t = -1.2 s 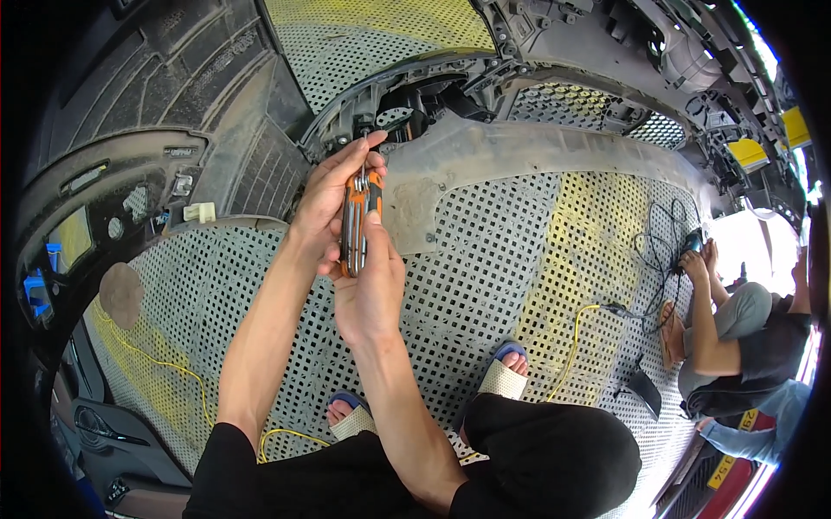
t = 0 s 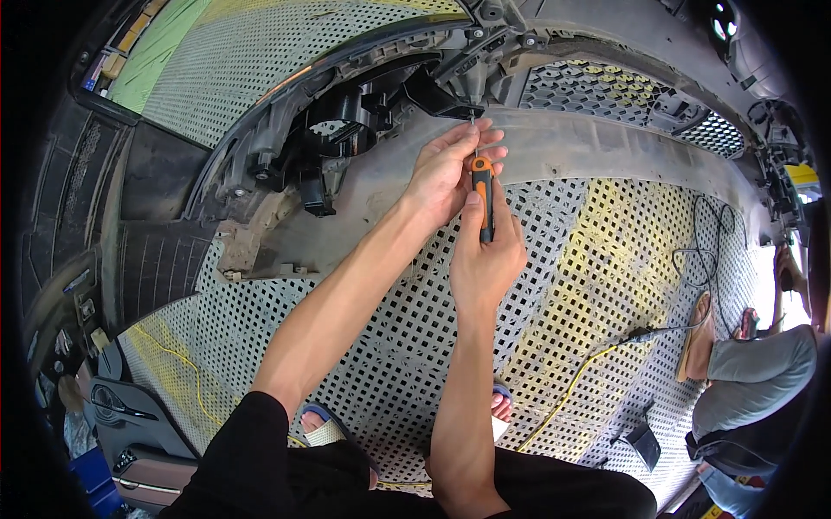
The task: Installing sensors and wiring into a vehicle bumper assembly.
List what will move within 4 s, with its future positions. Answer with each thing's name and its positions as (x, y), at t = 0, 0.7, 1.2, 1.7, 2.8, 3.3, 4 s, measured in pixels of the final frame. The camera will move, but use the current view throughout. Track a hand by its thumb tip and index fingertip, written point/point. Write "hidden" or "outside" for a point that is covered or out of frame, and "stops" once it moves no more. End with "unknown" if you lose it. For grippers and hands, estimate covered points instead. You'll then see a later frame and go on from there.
right hand: (476, 199)/(498, 184) (472, 198)/(499, 182) (463, 199)/(499, 177) (485, 190)/(485, 182) (501, 192)/(472, 199) (505, 199)/(477, 183) (473, 202)/(496, 201)

